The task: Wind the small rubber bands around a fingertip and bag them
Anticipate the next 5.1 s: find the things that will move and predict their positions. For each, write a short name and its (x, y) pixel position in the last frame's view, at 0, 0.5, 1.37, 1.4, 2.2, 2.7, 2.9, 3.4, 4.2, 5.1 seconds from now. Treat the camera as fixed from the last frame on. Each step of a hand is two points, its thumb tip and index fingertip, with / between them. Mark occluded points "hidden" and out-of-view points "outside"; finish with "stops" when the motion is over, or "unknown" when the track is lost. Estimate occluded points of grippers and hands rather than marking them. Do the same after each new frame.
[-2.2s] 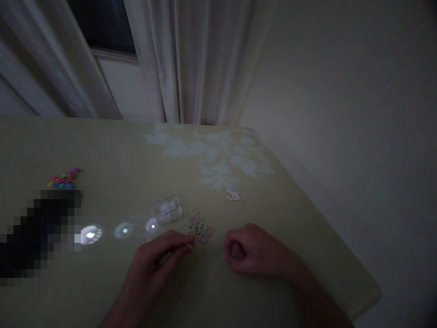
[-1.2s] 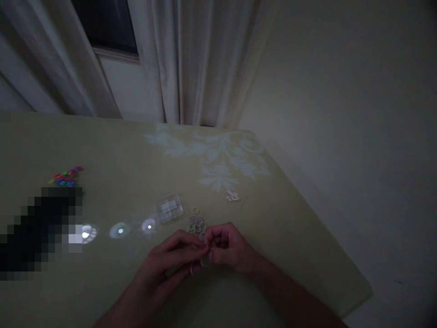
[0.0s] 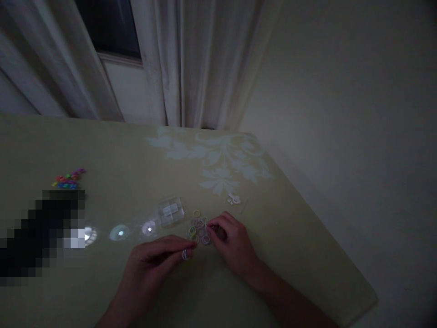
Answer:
bunch of pale pink rubber bands: (185, 254) (193, 254) (181, 248) (181, 248) (181, 240) (185, 249) (185, 251) (184, 252) (188, 256) (189, 255)
left hand: (190, 250)/(193, 248) (189, 252)/(191, 258) (187, 240)/(176, 248) (187, 240)/(178, 247) (181, 240)/(187, 237) (186, 245)/(183, 248) (187, 246)/(185, 251) (185, 250)/(192, 247) (189, 251)/(197, 248) (191, 252)/(194, 254)
right hand: (208, 229)/(207, 230) (195, 258)/(196, 259) (198, 246)/(198, 245) (199, 246)/(198, 245) (204, 228)/(200, 227) (206, 235)/(206, 231) (211, 234)/(209, 233) (205, 245)/(205, 242) (218, 231)/(216, 230) (215, 217)/(211, 213)

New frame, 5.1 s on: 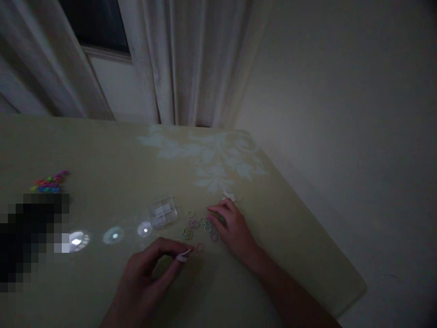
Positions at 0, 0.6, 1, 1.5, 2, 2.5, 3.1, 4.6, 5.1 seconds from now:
bunch of pale pink rubber bands: (182, 257) (183, 259) (184, 256) (183, 258) (182, 251) (179, 250) hidden (158, 220) (158, 220)
left hand: (184, 254)/(188, 255) (183, 254)/(186, 253) (184, 255)/(190, 250) (187, 252)/(191, 252) (184, 249)/(190, 238) (182, 248)/(186, 245) (147, 224)/(158, 218) (176, 241)/(182, 239) (176, 244)/(184, 244)
right hand: (209, 216)/(206, 212) (208, 225)/(207, 225) (192, 252)/(192, 250) (197, 227)/(195, 224) (195, 237)/(198, 239) (201, 227)/(199, 227) (199, 231)/(197, 231) (196, 221)/(198, 220) (213, 221)/(212, 220)

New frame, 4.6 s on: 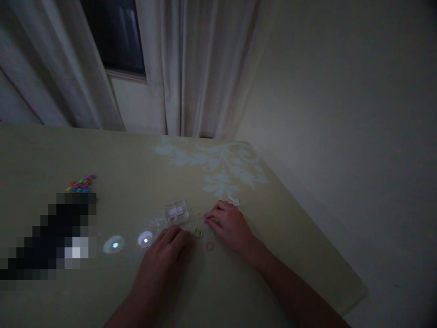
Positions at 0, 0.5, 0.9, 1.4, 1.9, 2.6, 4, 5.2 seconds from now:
bunch of teal rubber bands: hidden (215, 227) (215, 227) (215, 227) (215, 227) (215, 227) (191, 252) (185, 245)
left hand: (187, 240)/(192, 239) (187, 243)/(194, 243) (187, 249)/(194, 244) (178, 247)/(189, 238) (179, 239)/(186, 232) (187, 248)/(188, 257) (194, 244)/(189, 250) (190, 238)/(186, 242)
right hand: (205, 223)/(206, 222) (219, 224)/(218, 223) (214, 236)/(215, 234) (220, 233)/(219, 232) (200, 245)/(203, 242) (218, 225)/(216, 226) (214, 230)/(214, 227) (201, 241)/(202, 240)

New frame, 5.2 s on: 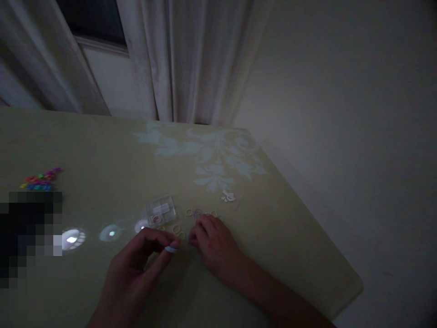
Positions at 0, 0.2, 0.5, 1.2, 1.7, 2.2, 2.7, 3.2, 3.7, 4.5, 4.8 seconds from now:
bunch of teal rubber bands: (171, 249) (173, 249) (178, 256) (179, 257) (178, 256) (177, 253) (185, 262) (167, 251) (190, 269) (184, 265) (184, 264)
left hand: (174, 243)/(170, 247) (175, 246)/(180, 233) (175, 254)/(186, 247) (181, 252)/(180, 254) (181, 250)/(183, 250) (179, 251)/(181, 248) (184, 261)/(194, 252) (171, 251)/(171, 246) (186, 266)/(192, 261) (184, 263)/(187, 263) (182, 262)/(188, 260)
right hand: (191, 239)/(192, 238) (202, 231)/(200, 235) (192, 240)/(194, 244) (200, 228)/(199, 233) (203, 229)/(204, 231) (214, 235)/(214, 236) (191, 263)/(194, 262) (219, 223)/(219, 222) (199, 264)/(202, 260) (186, 285)/(188, 249) (187, 274)/(189, 257)

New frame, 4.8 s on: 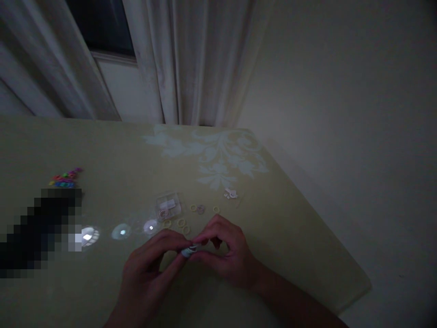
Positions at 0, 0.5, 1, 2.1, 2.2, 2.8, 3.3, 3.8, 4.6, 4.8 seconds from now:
bunch of teal rubber bands: (188, 251) (188, 250) (186, 250) hidden hidden (172, 208) stops
bunch of yellow rubber bands: (184, 226) (184, 226) (184, 226) (184, 226) (184, 226) (184, 226) (184, 226) (184, 226) (190, 232) (190, 233)
left hand: (187, 250)/(192, 248) (186, 250)/(191, 249) (188, 249)/(191, 247) (167, 204)/(172, 205) (168, 203)/(175, 204) (159, 211)/(174, 208) (155, 238)/(172, 229) (156, 241)/(174, 231) (185, 237)/(190, 236) (180, 237)/(187, 232)
right hand: (191, 260)/(193, 246) (192, 261)/(195, 256) (191, 260)/(195, 254) (222, 218)/(222, 220) (223, 216)/(224, 220) (219, 209)/(219, 212) (186, 245)/(185, 239) (192, 242)/(195, 241) (200, 228)/(200, 234) (198, 230)/(197, 236)

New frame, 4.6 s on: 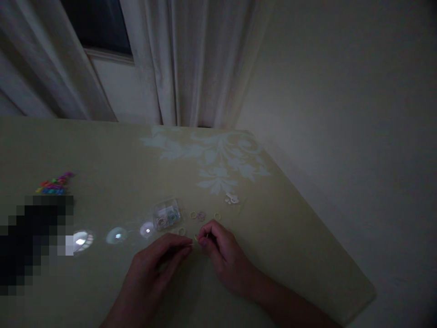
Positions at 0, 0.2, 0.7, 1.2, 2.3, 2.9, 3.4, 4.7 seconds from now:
bunch of yellow rubber bands: (191, 242) (191, 244) (183, 238) (182, 246) (190, 254) (182, 242) (187, 250) hidden
left hand: (185, 248)/(190, 246) (181, 248)/(187, 242) (176, 246)/(179, 238) (176, 245)/(183, 243) (185, 251)/(192, 248) (177, 240)/(182, 238) (183, 251)/(187, 249) (156, 205)/(168, 201)
right hand: (201, 237)/(201, 244) (199, 240)/(198, 246) (190, 244)/(187, 238) (193, 243)/(192, 245) (198, 241)/(198, 246) (199, 230)/(197, 230) (203, 235)/(203, 233) (229, 242)/(226, 244)

